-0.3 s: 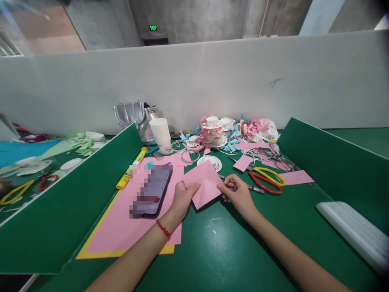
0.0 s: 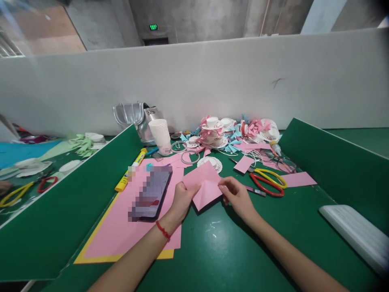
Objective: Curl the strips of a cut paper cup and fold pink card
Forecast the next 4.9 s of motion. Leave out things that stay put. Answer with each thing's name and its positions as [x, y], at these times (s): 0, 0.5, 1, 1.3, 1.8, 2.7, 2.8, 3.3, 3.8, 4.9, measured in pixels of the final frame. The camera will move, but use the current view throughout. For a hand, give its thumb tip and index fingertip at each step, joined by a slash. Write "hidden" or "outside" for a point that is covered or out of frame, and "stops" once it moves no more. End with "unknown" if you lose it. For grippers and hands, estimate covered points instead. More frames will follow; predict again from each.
folded pink card square: [204, 185] [205, 185] [211, 180] [211, 180] [212, 179] [207, 182] [207, 183] [216, 188] [217, 188] [214, 192]
left hand: [205, 186]/[200, 184] [198, 188]/[197, 171] [206, 188]/[205, 186] [202, 187]/[202, 192] [203, 189]/[203, 191] [219, 185]/[217, 180] [218, 187]/[217, 182] [226, 194]/[223, 184] [221, 189]/[219, 185] [220, 189]/[219, 185]
right hand: [218, 187]/[219, 187] [215, 199]/[211, 190] [222, 184]/[225, 198] [220, 188]/[223, 196] [221, 189]/[224, 193] [219, 188]/[223, 192] [220, 188]/[221, 189] [226, 184]/[229, 187] [226, 184]/[227, 181] [223, 187]/[223, 187]

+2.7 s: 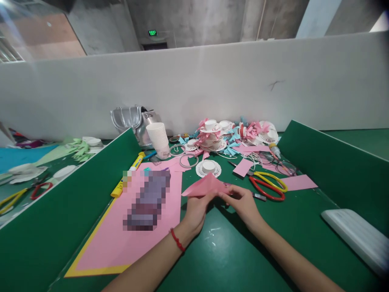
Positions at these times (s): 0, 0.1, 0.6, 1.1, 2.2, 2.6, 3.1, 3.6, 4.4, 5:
folded pink card square: [207, 187] [207, 187] [216, 193] [217, 193] [214, 197] [215, 198] stops
left hand: [219, 190]/[217, 184] [218, 192]/[217, 187] [226, 200]/[223, 189] [221, 194]/[219, 190] [220, 194]/[219, 189] [222, 195]/[221, 189] [222, 195]/[221, 189] [222, 196]/[221, 189] [221, 194]/[217, 200] [220, 194]/[219, 193]
right hand: [220, 193]/[224, 197] [220, 193]/[222, 194] [227, 189]/[230, 192] [226, 189]/[227, 186] [224, 192]/[223, 192] stops

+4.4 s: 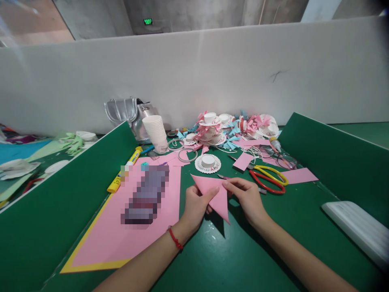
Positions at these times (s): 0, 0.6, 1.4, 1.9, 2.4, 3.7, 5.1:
folded pink card square: [215, 195] [215, 195] [207, 196] [202, 200] [202, 198] [217, 174] [210, 183]
left hand: [219, 188]/[215, 194] [218, 188]/[217, 187] [199, 176]/[199, 185] [189, 174]/[194, 179] [192, 173]/[193, 166] [212, 184]/[209, 182] [204, 180]/[203, 181]
right hand: [223, 183]/[224, 186] [222, 185]/[222, 185] [218, 188]/[221, 192] [214, 195]/[215, 199] [215, 194]/[216, 198] [232, 178]/[232, 180] [225, 184]/[226, 188]

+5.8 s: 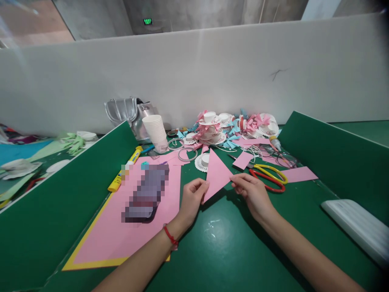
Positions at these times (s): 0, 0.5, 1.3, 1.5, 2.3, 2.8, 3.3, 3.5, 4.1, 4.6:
folded pink card square: [216, 175] [209, 180] [215, 197] [214, 198] [211, 195] [199, 183] [216, 199] [218, 185] [216, 172] [219, 175]
left hand: [210, 181]/[206, 193] [206, 179]/[206, 186] [210, 184]/[207, 189] [214, 189]/[213, 190] [210, 186]/[205, 190] [198, 175]/[195, 177] [221, 201]/[215, 177] [218, 191]/[215, 180] [213, 182]/[209, 191] [215, 185]/[211, 194]
right hand: [230, 178]/[231, 181] [224, 181]/[226, 185] [223, 189]/[222, 188] [221, 192]/[219, 195] [224, 185]/[224, 185] [222, 192]/[223, 194] [216, 192]/[218, 192] [222, 184]/[224, 189] [233, 174]/[236, 179] [219, 184]/[225, 190]

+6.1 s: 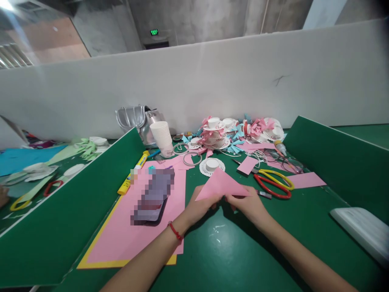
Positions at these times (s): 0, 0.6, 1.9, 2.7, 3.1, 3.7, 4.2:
folded pink card square: [220, 185] [209, 178] [208, 194] [213, 196] [210, 191] [210, 190] [225, 184]
left hand: [222, 194]/[217, 205] [212, 187]/[211, 200] [209, 183]/[211, 173] [221, 197]/[220, 178] [217, 190]/[216, 173] [216, 187]/[216, 175] [221, 195]/[220, 195]
right hand: [226, 196]/[230, 200] [239, 180]/[239, 184] [215, 214]/[223, 214] [222, 203]/[221, 201] [225, 207]/[209, 202] [222, 212]/[218, 215] [235, 190]/[234, 187]

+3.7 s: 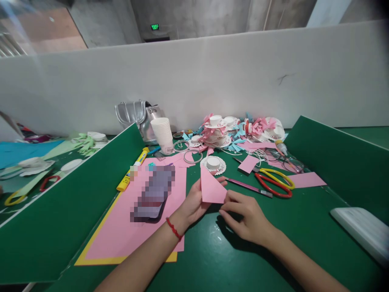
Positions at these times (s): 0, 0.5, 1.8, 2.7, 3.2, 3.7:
folded pink card square: [211, 187] [226, 182] [228, 190] [217, 182] [220, 184] [229, 183]
left hand: [217, 184]/[218, 173] [222, 193]/[221, 193] [220, 198]/[222, 187] [199, 173]/[203, 168] [213, 197]/[214, 190] [218, 189]/[216, 189]
right hand: [223, 210]/[219, 213] [236, 188]/[236, 185] [230, 188]/[227, 189] [230, 200]/[220, 186] [230, 200]/[220, 186] unknown

